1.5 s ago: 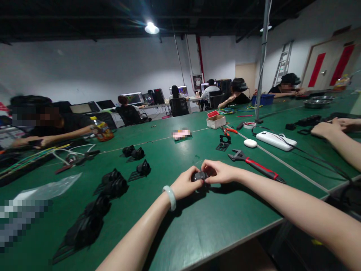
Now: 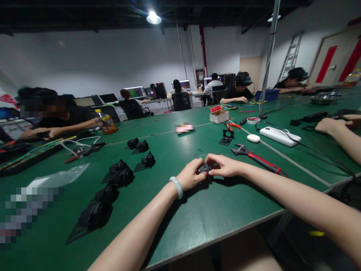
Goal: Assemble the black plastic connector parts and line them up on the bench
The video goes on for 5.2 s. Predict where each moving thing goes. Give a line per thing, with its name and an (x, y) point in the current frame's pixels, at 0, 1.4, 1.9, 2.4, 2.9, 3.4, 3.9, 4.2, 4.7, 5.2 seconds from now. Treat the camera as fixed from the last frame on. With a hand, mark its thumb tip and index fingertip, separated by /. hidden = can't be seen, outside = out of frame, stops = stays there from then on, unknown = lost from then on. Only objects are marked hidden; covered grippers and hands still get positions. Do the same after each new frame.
black plastic connector: (204, 169) (200, 169) (156, 167) (153, 167) (149, 169) stops
black plastic connector: (95, 217) (95, 217) (95, 217) (95, 217) (95, 215) (96, 213) (144, 180) (201, 157) (203, 159) (204, 160)
left hand: (206, 173)/(204, 172) (204, 181)/(204, 161) (163, 174)/(158, 163) (157, 174)/(156, 158) (111, 195)/(100, 177) (110, 215)/(96, 188) (158, 190)/(149, 168) (211, 171)/(204, 150) (212, 170)/(205, 156) (212, 170)/(205, 156)
right hand: (210, 175)/(207, 168) (204, 174)/(200, 166) (214, 154)/(214, 154) (216, 150)/(217, 151) (218, 149)/(219, 150) (219, 148)/(220, 148) (216, 150)/(216, 149) (211, 161)/(205, 153) (207, 165)/(200, 157) (208, 165)/(204, 162)

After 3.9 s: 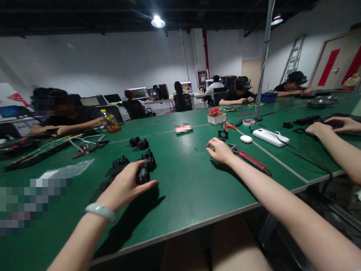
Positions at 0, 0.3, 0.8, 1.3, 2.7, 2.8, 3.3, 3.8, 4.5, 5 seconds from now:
black plastic connector: (143, 175) (195, 156) (197, 158) (197, 159) (195, 159) (195, 158) (193, 158) (191, 157) (188, 159) hidden
left hand: (154, 183)/(147, 164) (203, 168)/(197, 149) (205, 168)/(199, 155) (204, 168)/(198, 155) (201, 165)/(196, 152) (201, 165)/(196, 152) (200, 165)/(195, 152) (200, 165)/(194, 148) (196, 167)/(193, 152) (190, 165)/(191, 153)
right hand: (208, 150)/(208, 149) (203, 159)/(198, 152) (200, 163)/(194, 156) (200, 163)/(197, 160) (201, 152)/(203, 161) (200, 153)/(201, 158) (200, 159)/(198, 160) (198, 159)/(195, 153) (196, 163)/(196, 156) (190, 164)/(189, 157)

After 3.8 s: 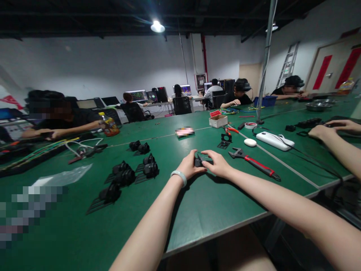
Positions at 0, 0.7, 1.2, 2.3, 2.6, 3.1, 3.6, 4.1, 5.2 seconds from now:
black plastic connector: (150, 170) (150, 170) (150, 170) (183, 166) (193, 164) (195, 164) stops
black plastic connector: (198, 161) (195, 163) hidden (176, 156) stops
black plastic ring nut: hidden (204, 160) (198, 157) (187, 153) stops
left hand: (206, 169)/(200, 151) (202, 171)/(198, 155) (195, 169)/(196, 157) (163, 176)/(167, 168) (196, 170)/(196, 152) (202, 171)/(194, 153) (201, 172)/(197, 156) (202, 173)/(200, 159) (201, 173)/(198, 159)
right hand: (205, 163)/(201, 157) (202, 167)/(202, 160) (196, 168)/(194, 161) (197, 169)/(193, 165) (198, 168)/(194, 160) (200, 168)/(193, 159) (200, 167)/(194, 162) (200, 167)/(197, 163) (201, 161)/(197, 158)

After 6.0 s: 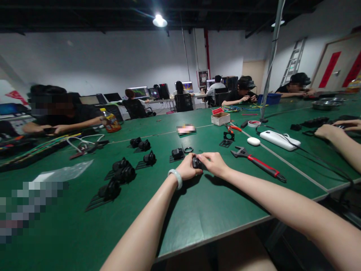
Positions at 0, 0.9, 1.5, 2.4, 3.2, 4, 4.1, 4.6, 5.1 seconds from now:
right hand: (202, 155)/(201, 161) (200, 164)/(197, 158) (201, 163)/(197, 157) (200, 165)/(197, 159) (202, 153)/(203, 161) (206, 149)/(207, 161) (205, 150)/(206, 159) (205, 150)/(206, 162) (205, 159)/(199, 158)

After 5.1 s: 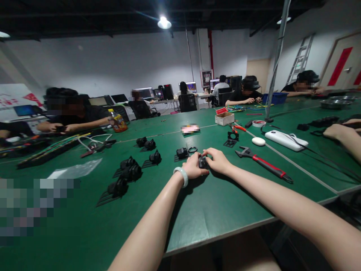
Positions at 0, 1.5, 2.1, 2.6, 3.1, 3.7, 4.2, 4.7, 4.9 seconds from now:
black plastic connector: (202, 162) (189, 157) stops
left hand: (208, 173)/(203, 158) (190, 163)/(188, 156) (192, 162)/(190, 155) (190, 162)/(188, 155) (189, 163)/(187, 157) (189, 162)/(187, 156) stops
right hand: (209, 158)/(203, 157) (188, 162)/(188, 159) (190, 161)/(190, 158) (192, 161)/(190, 159) (192, 164)/(189, 161) (191, 162)/(188, 158) (191, 163)/(189, 158) (191, 161)/(187, 158) (189, 160)/(186, 158)

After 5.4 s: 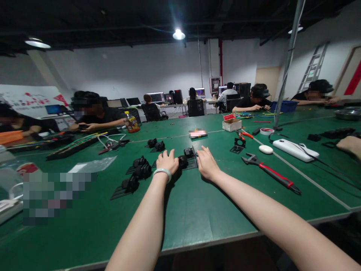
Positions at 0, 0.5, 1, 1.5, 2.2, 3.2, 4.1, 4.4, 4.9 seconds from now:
black plastic connector: (182, 161) (187, 162) (190, 161) stops
black plastic connector: (164, 159) (164, 159) (164, 159) (170, 160) (208, 173) stops
left hand: (178, 158)/(175, 150) (184, 166)/(189, 155) (184, 158)/(181, 150) (167, 167)/(168, 154) (208, 179)/(209, 164) (215, 182)/(212, 168) stops
right hand: (199, 159)/(196, 152) (198, 161)/(196, 155) (197, 162)/(196, 156) (197, 163)/(196, 156) (211, 166)/(209, 163) (220, 175)/(216, 170) (219, 170)/(220, 178) (218, 171)/(216, 173) (219, 172)/(216, 172)

